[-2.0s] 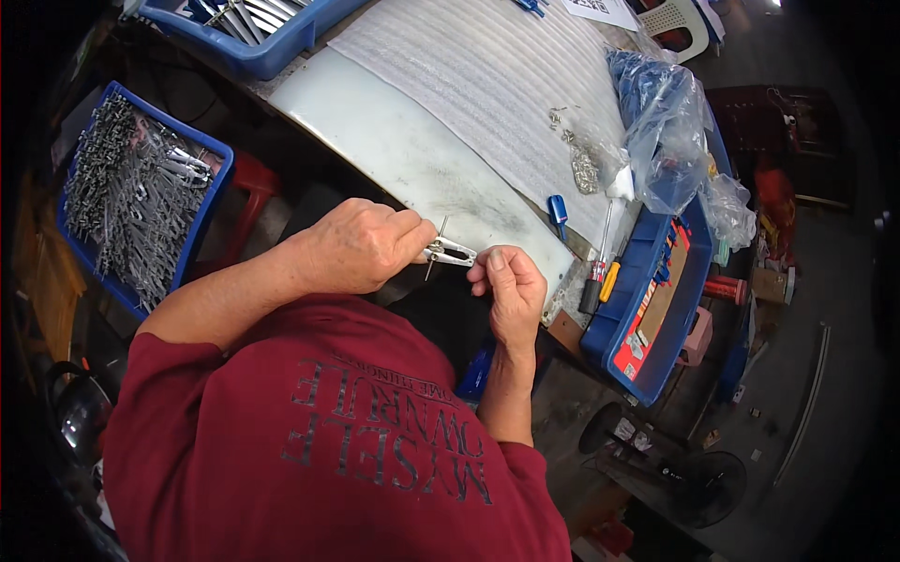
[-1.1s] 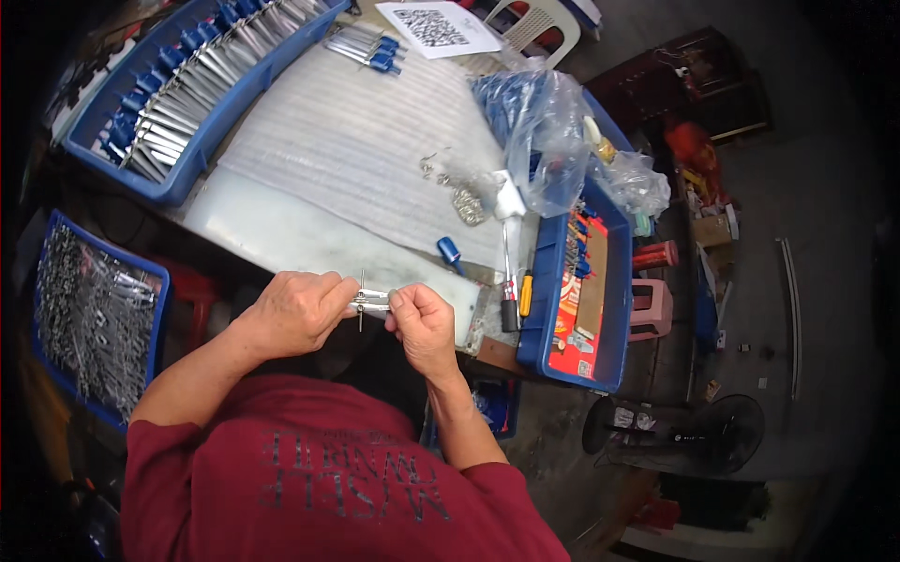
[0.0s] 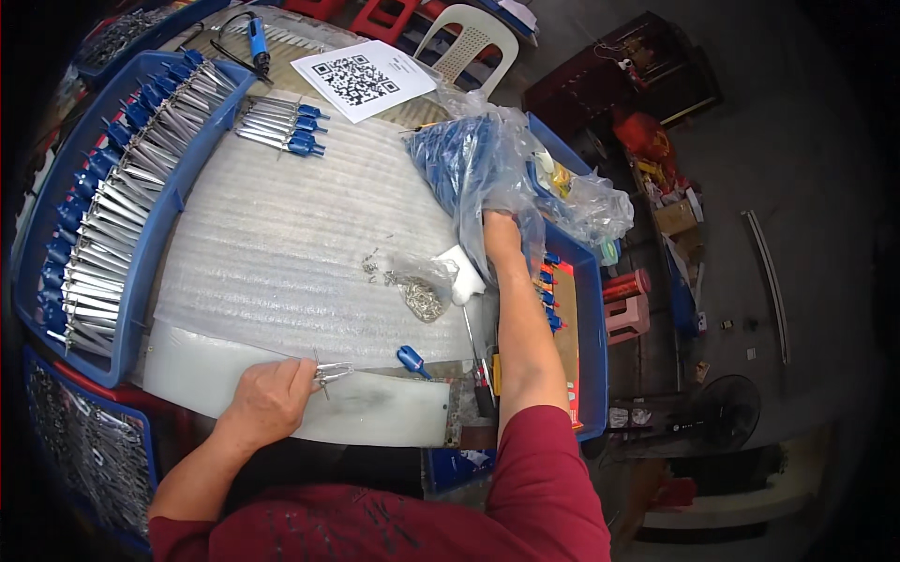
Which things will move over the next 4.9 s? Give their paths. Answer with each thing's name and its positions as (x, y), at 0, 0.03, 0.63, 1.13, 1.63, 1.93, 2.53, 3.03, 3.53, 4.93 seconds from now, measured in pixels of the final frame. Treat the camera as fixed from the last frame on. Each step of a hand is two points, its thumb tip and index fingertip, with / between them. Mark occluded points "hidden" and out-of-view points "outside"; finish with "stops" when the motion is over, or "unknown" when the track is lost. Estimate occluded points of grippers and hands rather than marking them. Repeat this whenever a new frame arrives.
metal compass legs with cross rod: (321, 375) (321, 374) (323, 371) (324, 369) (324, 370) (324, 370) (329, 379) (335, 427) (346, 450) (355, 473)
blue plastic compass head cap: hidden hidden hidden hidden (494, 233) (497, 232) (465, 322) (401, 407) (396, 446) (373, 470)
left hand: (312, 385)/(304, 377) (313, 386)/(305, 377) (316, 384)/(306, 373) (316, 383)/(306, 373) (317, 383)/(308, 371) (317, 383)/(309, 369) (319, 393)/(313, 381) (324, 438)/(319, 426) (334, 461)/(329, 448) (343, 480)/(340, 468)
right hand: (484, 225)/(483, 215) (485, 226)/(484, 215) (479, 219)/(489, 213) (484, 221)/(489, 226) (483, 236)/(495, 228) (485, 234)/(502, 226) (447, 335)/(460, 302) (409, 411)/(395, 399) (402, 431)/(385, 436) (371, 459)/(364, 456)

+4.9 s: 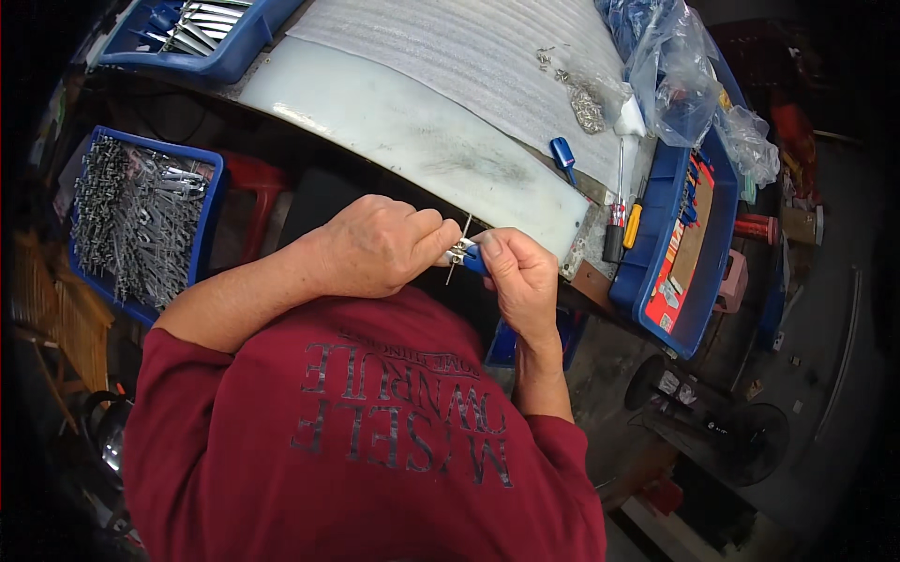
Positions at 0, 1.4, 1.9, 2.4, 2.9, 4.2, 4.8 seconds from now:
metal compass legs with cross rod: (456, 253) hidden (455, 241) (457, 240) (457, 237) (451, 219) (453, 179)
blue plastic compass head cap: (477, 260) (481, 250) (484, 245) (487, 244) (487, 241) (482, 223) (484, 184)
right hand: (484, 241)/(472, 241) (473, 273)/(486, 234) (476, 261)/(492, 229) (476, 265)/(494, 229) (477, 261)/(495, 225) (483, 253)/(506, 200) (538, 202)/(547, 179)

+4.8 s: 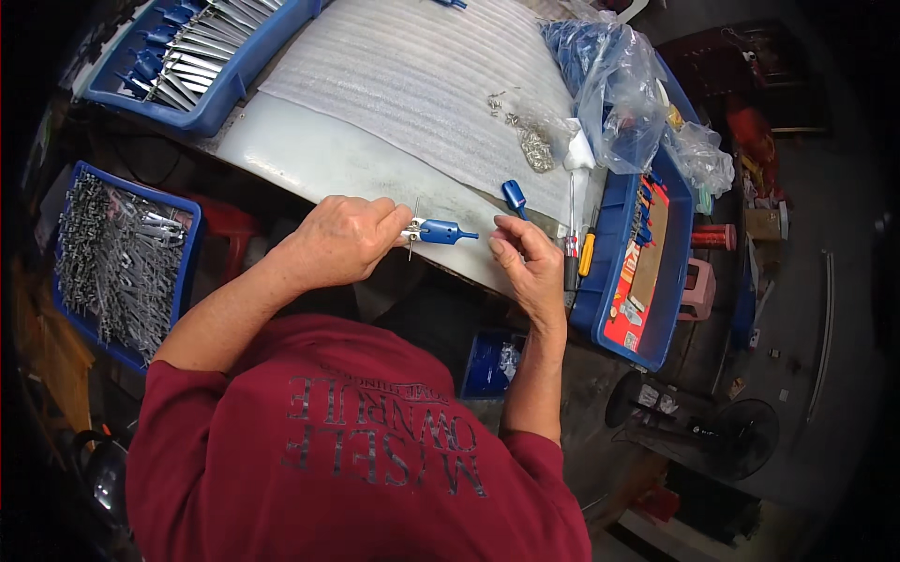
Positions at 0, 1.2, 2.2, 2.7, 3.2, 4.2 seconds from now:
metal compass legs with cross rod: (412, 229) (413, 207) stops
blue plastic compass head cap: (440, 232) (438, 206) stops
left hand: (396, 244)/(397, 223) (398, 216)/(390, 206) stops
right hand: (492, 243)/(499, 220) (524, 138)/(521, 133) (512, 132)/(513, 133) (466, 196)/(466, 197) (459, 205)/(460, 202) (460, 212)/(465, 209)

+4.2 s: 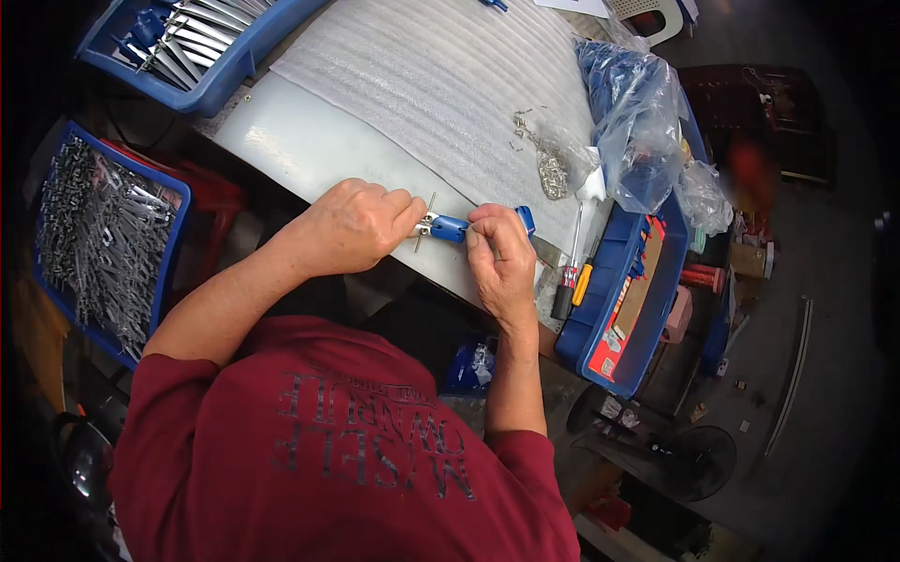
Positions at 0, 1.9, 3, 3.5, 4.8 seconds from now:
right hand: (473, 233)/(477, 231) (460, 220)/(460, 223) (465, 222)/(457, 223) (473, 222)/(460, 224) (523, 153)/(526, 157)

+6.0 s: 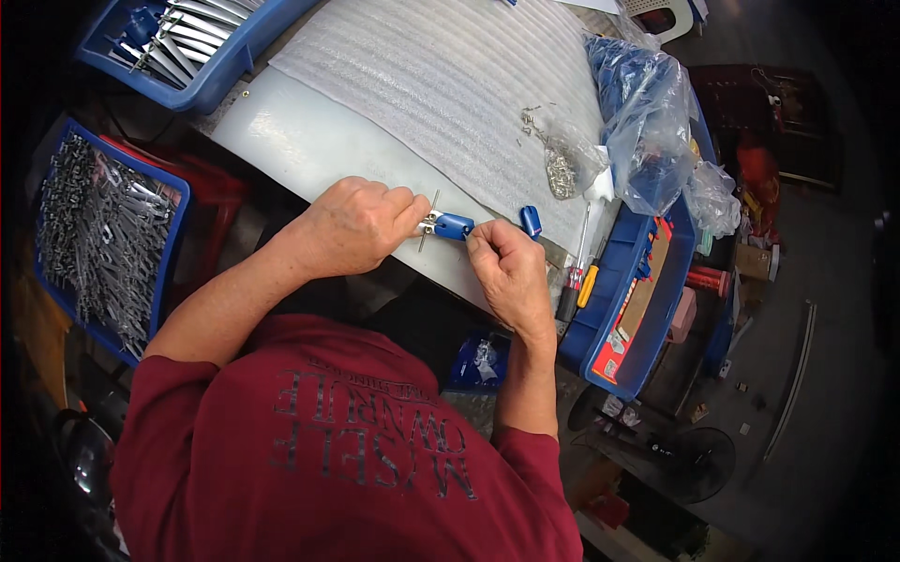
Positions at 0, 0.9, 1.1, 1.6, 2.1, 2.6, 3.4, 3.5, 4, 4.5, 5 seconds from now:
metal compass legs with cross rod: (429, 222) (429, 222) (429, 222) (429, 222) (429, 219) (428, 219) (431, 232) (434, 236) (431, 251) (430, 268) (440, 279)
blue plastic compass head cap: (454, 226) (454, 225) (454, 226) (454, 224) (453, 223) (453, 222) (456, 237) (458, 240) (457, 256) (456, 270) (464, 282)
left hand: (412, 233)/(411, 213) (411, 230)/(411, 212) (411, 230)/(412, 212) (412, 229)/(411, 213) (409, 227)/(407, 212) (409, 224)/(405, 211) (412, 242)/(411, 222) (413, 247)/(413, 226) (407, 264)/(414, 240) (408, 280)/(418, 254) (414, 291)/(429, 265)
right hand: (474, 238)/(480, 245) (472, 235)/(478, 235) (471, 235)/(476, 236) (471, 235)/(476, 234) (469, 232)/(475, 233) (467, 233)/(476, 237) (465, 236)/(463, 230) (470, 238)/(464, 233) (477, 249)/(459, 244) (477, 265)/(462, 254) (486, 269)/(471, 276)

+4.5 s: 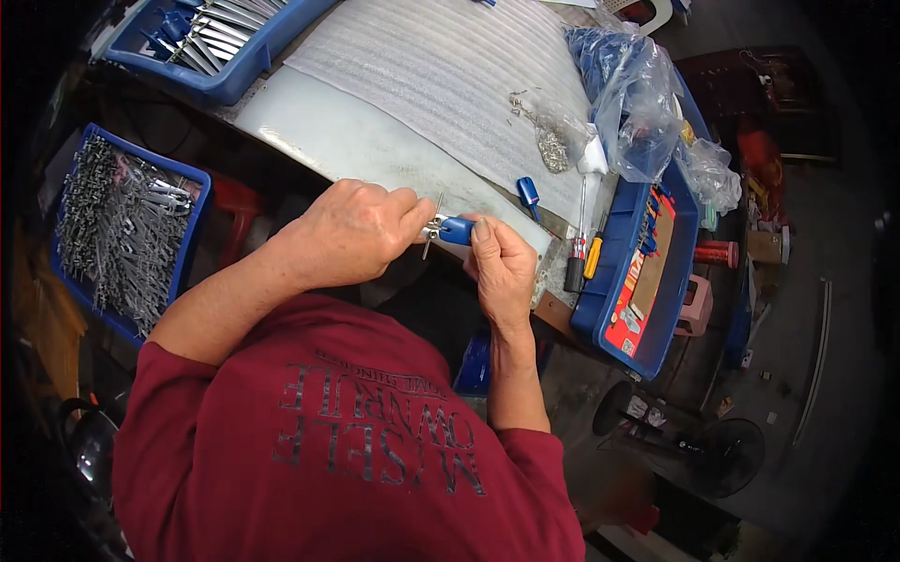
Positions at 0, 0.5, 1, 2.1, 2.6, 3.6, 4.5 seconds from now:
metal compass legs with cross rod: (432, 228) (441, 237) (446, 234) (444, 241) (439, 241) (446, 237) (430, 252)
blue plastic compass head cap: (457, 230) (465, 240) (467, 238) (467, 246) (464, 248) (474, 243) (452, 259)
left hand: (412, 241)/(419, 215) (418, 251)/(430, 222) (424, 250)/(434, 222) (425, 253)/(432, 228) (420, 252)/(428, 227) (428, 249)/(437, 222) (416, 259)/(413, 239)
right hand: (477, 225)/(463, 219) (485, 227)/(472, 238) (486, 229)/(476, 241) (485, 238)/(479, 253) (484, 240)/(473, 250) (463, 256)/(481, 229) (465, 250)/(451, 251)

